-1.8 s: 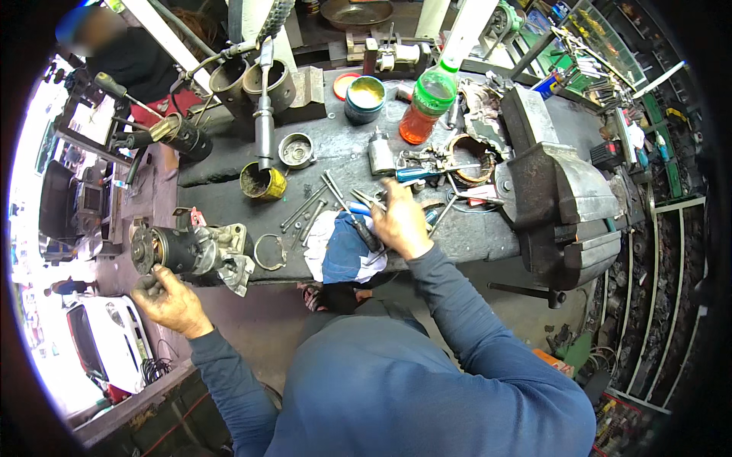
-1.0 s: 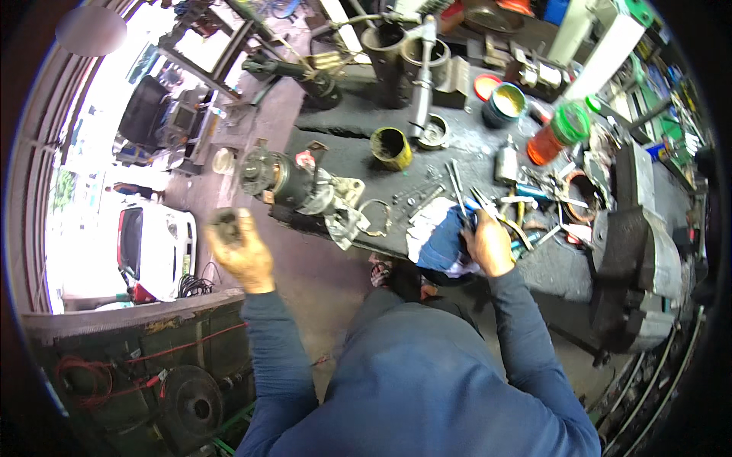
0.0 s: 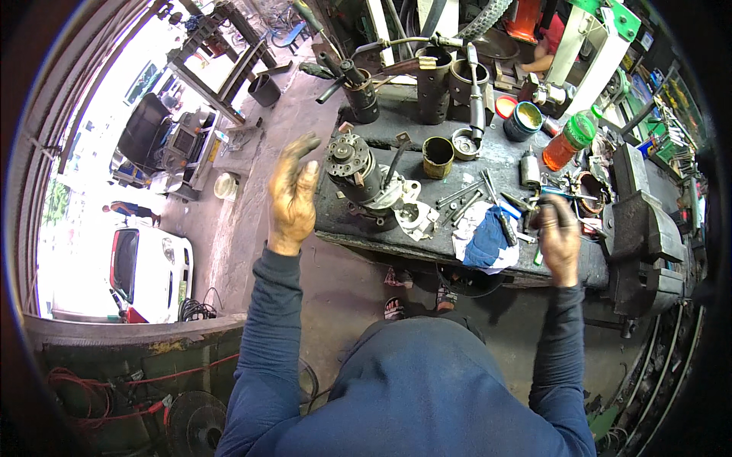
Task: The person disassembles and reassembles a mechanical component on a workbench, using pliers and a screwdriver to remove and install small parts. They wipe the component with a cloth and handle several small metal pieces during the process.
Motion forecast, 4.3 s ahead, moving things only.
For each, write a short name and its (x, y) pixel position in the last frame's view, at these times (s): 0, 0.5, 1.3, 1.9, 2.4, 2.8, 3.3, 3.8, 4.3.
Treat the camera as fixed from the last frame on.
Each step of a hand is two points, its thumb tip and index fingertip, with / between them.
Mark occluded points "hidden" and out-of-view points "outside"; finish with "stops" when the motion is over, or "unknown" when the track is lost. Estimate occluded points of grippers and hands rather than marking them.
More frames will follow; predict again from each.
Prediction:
blue-handled flat screwdriver: (538, 215) (388, 186) (364, 183) (376, 192) (379, 199) stops
left hand: (313, 164)/(316, 141) (359, 180)/(340, 172) (349, 154)/(355, 139) (355, 139)/(367, 142) (358, 139)/(368, 139) (356, 145)/(365, 146) stops
right hand: (538, 211)/(535, 201) (407, 204)/(410, 198) (386, 210)/(391, 205) (388, 214)/(390, 201) (375, 205)/(382, 198) (377, 209)/(381, 196) stops

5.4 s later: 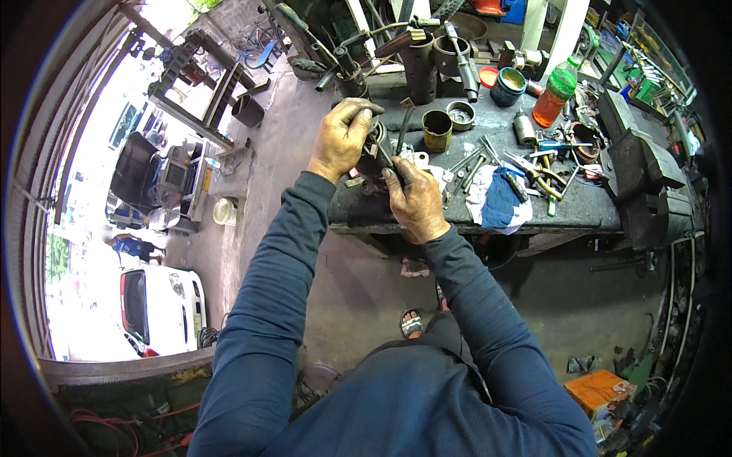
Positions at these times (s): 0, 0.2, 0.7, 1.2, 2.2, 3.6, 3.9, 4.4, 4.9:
starter motor: (375, 154) (373, 153) (374, 153) (367, 142) (366, 142) (371, 147) (374, 150) (362, 141) (362, 146)
blue-handled flat screwdriver: (392, 167) (391, 165) (385, 163) (383, 159) hidden (393, 166) (408, 141) (403, 155) (406, 146)
left hand: (368, 112)/(377, 113) (365, 113)/(376, 113) (363, 121)/(374, 115) (375, 164)/(364, 156) (364, 153)/(357, 161) (364, 145)/(361, 113) (365, 147)/(357, 116) (370, 148)/(349, 121) (376, 151)/(347, 114)
right hand: (386, 171)/(391, 160) (384, 170)/(387, 162) (378, 172)/(377, 173) (379, 173)/(374, 173) (372, 179)/(369, 177) (388, 180)/(389, 173) (400, 156)/(401, 146) (371, 144)/(367, 130) (375, 146)/(368, 141)

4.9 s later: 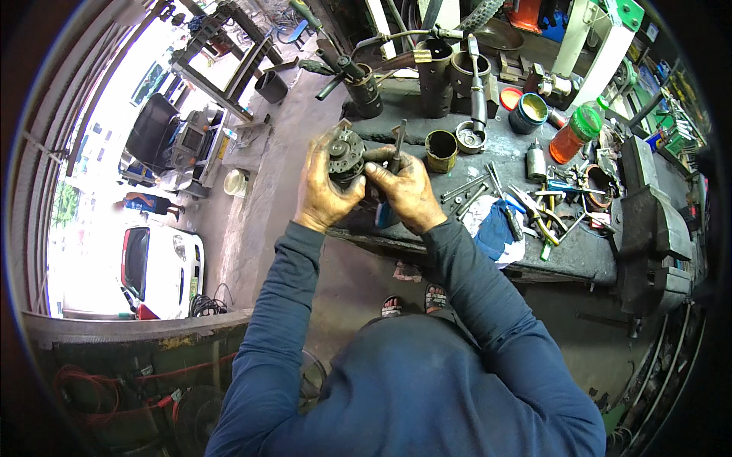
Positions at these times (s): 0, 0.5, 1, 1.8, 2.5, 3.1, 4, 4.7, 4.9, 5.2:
starter motor: (351, 166) (370, 180) (372, 177) (369, 176) (369, 176) (367, 175) (366, 174) (368, 175) (371, 178) (373, 180)
blue-handled flat screwdriver: (391, 177) (436, 211) (585, 182) (414, 287) stops
long-nose pliers with yellow and black handles: (538, 213) (538, 213) (538, 213) (577, 205) (442, 227) (410, 189) (405, 178) (405, 179) (455, 201) (529, 217)
left hand: (365, 173)/(340, 131) (351, 169)/(328, 132) (348, 164)/(326, 126) (337, 172)/(312, 119) (347, 131)/(359, 118) (328, 115)/(357, 123) (323, 121)/(348, 123) (329, 124)/(350, 125) (355, 147)/(356, 130) (363, 168)/(360, 137)
right hand: (364, 167)/(361, 159) (424, 204)/(419, 194) (575, 195)/(579, 185) (567, 217)/(570, 198) (421, 263)/(422, 255) (435, 230)/(430, 194) (426, 206)/(419, 181) (428, 208)/(422, 185) (470, 238)/(466, 209) (526, 249)/(529, 228)

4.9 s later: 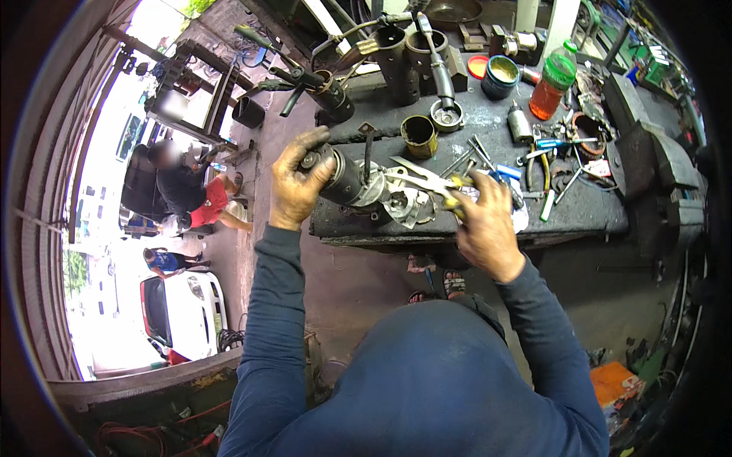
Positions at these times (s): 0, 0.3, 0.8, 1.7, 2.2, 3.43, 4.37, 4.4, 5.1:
long-nose pliers with yellow and black handles: (440, 186) (524, 184) (514, 169) (514, 169) (514, 169) (518, 166) (433, 193) (442, 188) (525, 185)
left hand: (328, 156)/(326, 139) (341, 175)/(331, 145) (364, 209)/(344, 171) (383, 214)/(357, 207) (351, 205)/(338, 198) (344, 192)/(331, 198) (345, 200)/(337, 200) (344, 199)/(335, 200) (290, 183)/(285, 187)
right hand: (467, 219)/(456, 190) (530, 216)/(527, 194) (469, 210)/(478, 182) (345, 160)/(344, 152) (483, 211)/(482, 214) (521, 177)/(527, 170) (441, 219)/(444, 205) (451, 215)/(455, 201) (537, 143)/(546, 132)

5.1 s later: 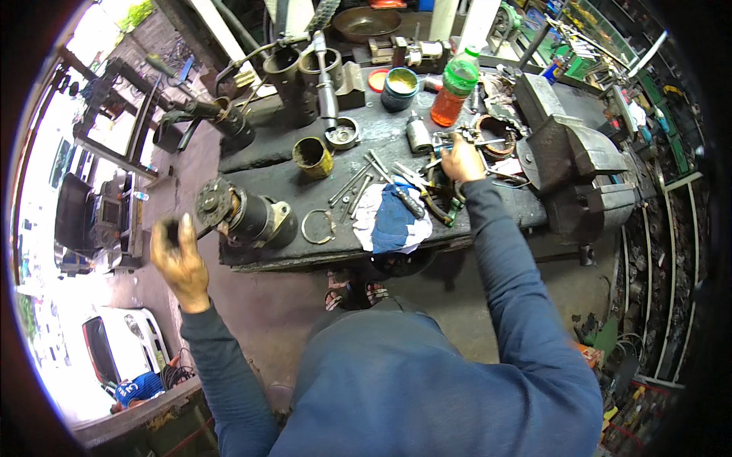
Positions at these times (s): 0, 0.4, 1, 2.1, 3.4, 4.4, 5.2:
blue-handled flat screwdriver: (345, 296) (345, 296) (345, 296) (360, 290) (310, 340) (282, 213) (279, 221)
left hand: (186, 219)/(184, 223) (211, 186)/(228, 172) (214, 233)/(202, 207) (399, 363)/(392, 370) (345, 348)/(339, 338) (220, 175)/(247, 173) (234, 175)/(242, 180)
right hand: (441, 150)/(451, 138) (388, 192)/(392, 179) (369, 294)/(369, 282) (372, 288)/(373, 284) (311, 354)/(302, 339) (295, 246)/(292, 224) (285, 242)/(275, 216)

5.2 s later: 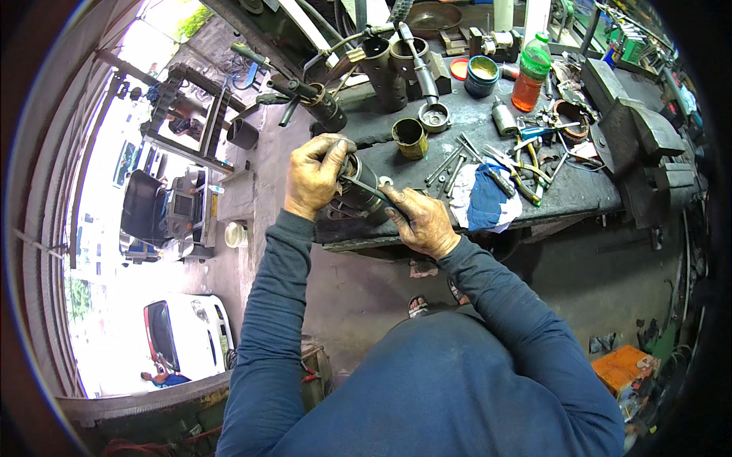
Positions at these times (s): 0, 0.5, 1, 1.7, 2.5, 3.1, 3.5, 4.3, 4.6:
starter motor: (357, 189) (358, 182) (348, 176) (349, 174) (353, 165) (349, 180) (359, 189) (367, 188) (359, 189)
left hand: (344, 144)/(351, 150) (346, 141)/(355, 147) (341, 182)/(321, 171) (340, 198)/(331, 192) (352, 182)/(348, 187) (343, 193)/(322, 170) (354, 200)/(356, 158) (350, 198)/(361, 161) (347, 200)/(357, 164)
right hand: (389, 212)/(381, 186) (382, 208)/(379, 192) (382, 208)/(380, 194) (381, 209)/(379, 194) (386, 205)/(383, 191) (384, 212)/(381, 196) (384, 214)/(382, 197) (384, 224)/(387, 205) (385, 226)/(387, 207)

